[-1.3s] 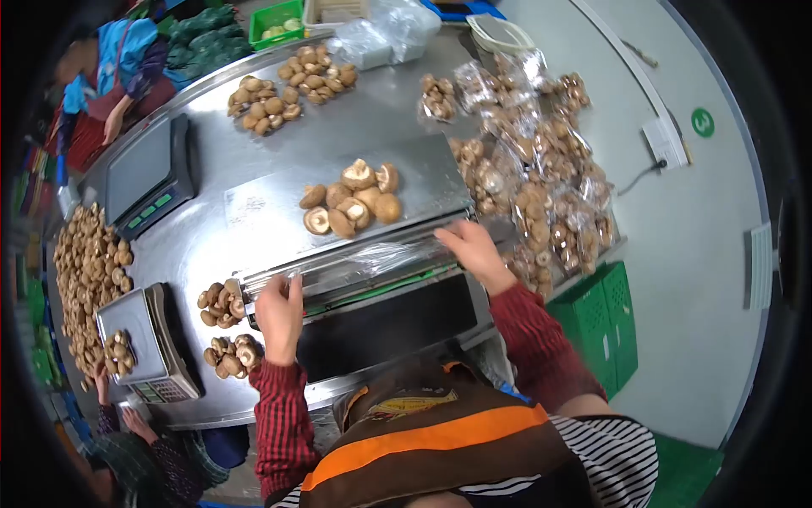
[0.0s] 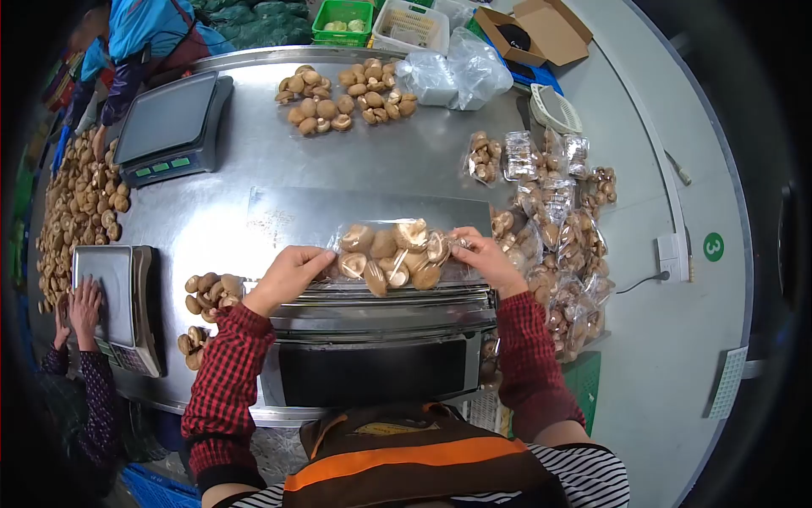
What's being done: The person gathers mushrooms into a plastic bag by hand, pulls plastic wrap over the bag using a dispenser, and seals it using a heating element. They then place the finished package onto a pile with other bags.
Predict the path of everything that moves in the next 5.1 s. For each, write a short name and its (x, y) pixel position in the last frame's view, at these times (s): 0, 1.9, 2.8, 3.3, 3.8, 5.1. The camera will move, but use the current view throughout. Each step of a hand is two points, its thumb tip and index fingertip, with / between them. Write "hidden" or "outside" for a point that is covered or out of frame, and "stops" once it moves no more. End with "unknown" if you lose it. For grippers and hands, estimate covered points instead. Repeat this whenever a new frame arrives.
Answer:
clear tray of mushrooms: (391, 255) (593, 285) hidden hidden hidden hidden
clear tray of mushrooms: hidden (275, 256) (392, 250) (384, 251) (384, 251) (388, 374)
clear plastic wrap: (391, 248) hidden hidden (398, 319) (387, 215) (400, 375)
left hand: (332, 260)/(331, 271) (389, 385)/(396, 364) (387, 272)/(354, 214) (320, 312)/(303, 330) (320, 188)/(324, 182) (324, 348)/(316, 365)
right hand: (452, 248)/(447, 249) (595, 313)/(581, 298) (407, 247)/(412, 219) (468, 305)/(470, 312) (466, 179)/(448, 184) (456, 364)/(445, 373)

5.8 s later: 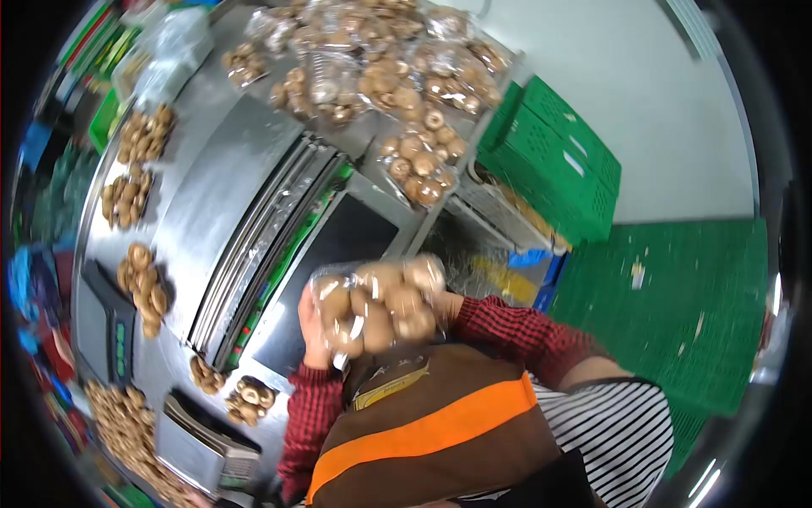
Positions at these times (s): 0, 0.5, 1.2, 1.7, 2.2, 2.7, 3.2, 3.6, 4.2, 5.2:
clear tray of mushrooms: (378, 306) (372, 350) hidden hidden hidden hidden hidden hidden hidden hidden
clear tray of mushrooms: (143, 287) (143, 287) (143, 287) (199, 225) (201, 223) (201, 223) (205, 228) (212, 220) (281, 279) (396, 351)
clear plastic wrap: hidden hidden (202, 280) (202, 280) (238, 255) (111, 249) (177, 227) (184, 225) hidden hidden
left hand: (323, 289)/(328, 291) (319, 330)/(355, 319) (165, 316)/(129, 355) (212, 252)/(164, 217) (213, 308)/(213, 324) (99, 332)/(106, 325) (207, 275)/(156, 244) (187, 276)/(187, 268) (226, 321)/(238, 330) (342, 359)/(400, 321)
right hand: (388, 283)/(370, 286) (401, 325)/(373, 301) (123, 223)/(125, 213) (176, 219)/(174, 192) (286, 184)/(305, 175) (189, 78)/(178, 100) (188, 166)/(214, 167) (234, 166)/(238, 158) (306, 198)/(314, 208) (404, 281)/(387, 273)

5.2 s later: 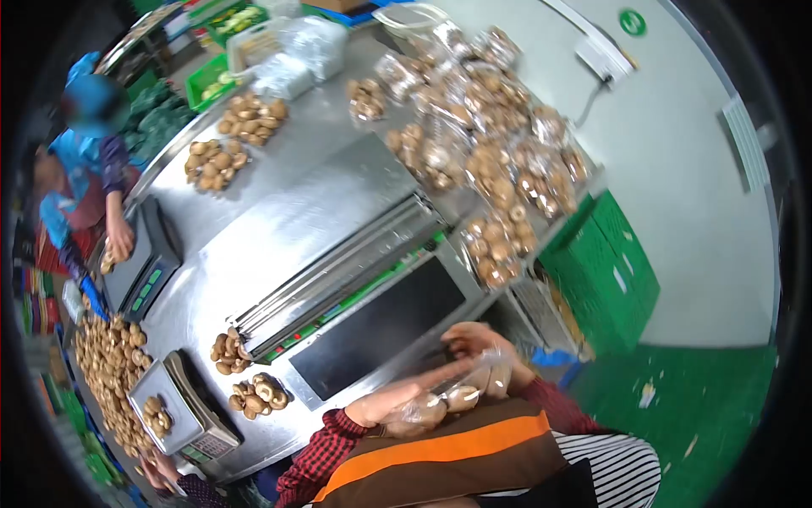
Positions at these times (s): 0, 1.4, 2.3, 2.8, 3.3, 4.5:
clear tray of mushrooms: (222, 169) (226, 172) (302, 221) (300, 222) stops
clear plastic wrap: hidden hidden hidden hidden (326, 277) (306, 221)
left hand: (420, 385)/(463, 371) (209, 196)/(207, 193) (274, 261)/(270, 256) (268, 263)/(262, 251) (251, 307)/(251, 329) (255, 254)/(265, 264)
right hand: (469, 342)/(454, 332) (251, 163)/(257, 166) (328, 196)/(330, 169) (334, 189)/(331, 183) (395, 212)/(411, 224) (343, 176)/(349, 188)

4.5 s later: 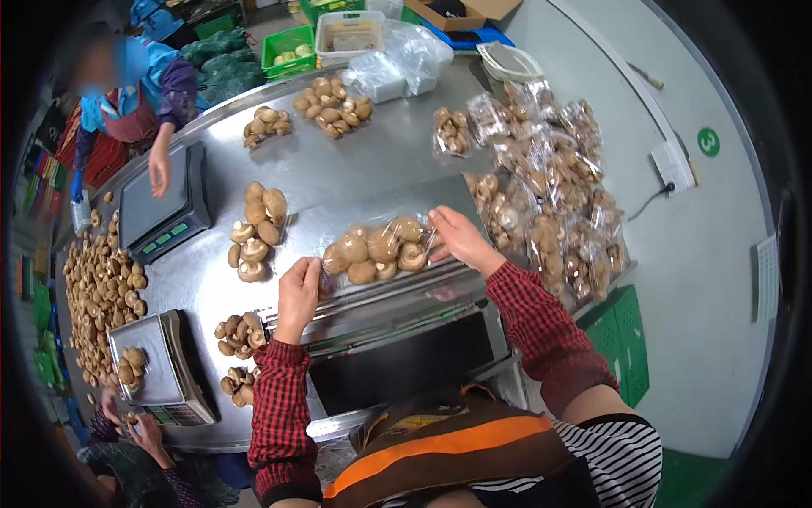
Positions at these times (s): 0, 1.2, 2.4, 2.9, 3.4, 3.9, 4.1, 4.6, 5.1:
clear tray of mushrooms: (378, 249) (494, 455) hidden hidden hidden hidden hidden hidden hidden
clear tray of mushrooms: (256, 231) (256, 231) (256, 231) (358, 234) (384, 239) (384, 239) (384, 239) (381, 250) (387, 258)
clear plastic wrap: (378, 244) hidden (383, 306) (383, 306) (397, 308) (410, 282) (381, 213) (386, 243) (385, 251)
left hand: (317, 261)/(321, 272) (458, 426)/(474, 418) (276, 267)/(228, 258) (369, 257)/(326, 222) (338, 324)/(315, 329) (254, 305)/(260, 330) (320, 200)/(324, 196) (364, 251)/(334, 236) (324, 266)/(328, 282)
right hand: (432, 214)/(431, 226) (477, 435)/(447, 435) (366, 171)/(365, 160) (359, 222)/(369, 207) (463, 282)/(476, 277) (523, 212)/(529, 236) (447, 153)/(426, 159) (407, 206)/(429, 224) (453, 226)/(446, 227)

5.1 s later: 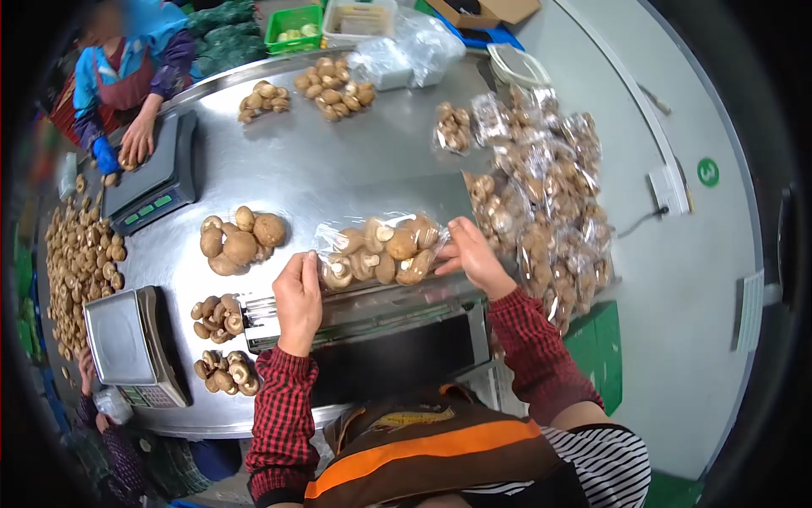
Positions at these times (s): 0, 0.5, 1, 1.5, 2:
clear tray of mushrooms: (378, 251) (408, 363) (437, 418) (480, 398) hidden
left hand: (312, 254)/(315, 271) (343, 354)/(340, 374) (414, 386)/(418, 389) (458, 403)/(464, 396) (244, 251)/(215, 212)
right hand: (449, 225)/(441, 225) (476, 355)/(475, 358) (462, 407)/(452, 401) (509, 388)/(513, 377) (532, 275)/(537, 269)

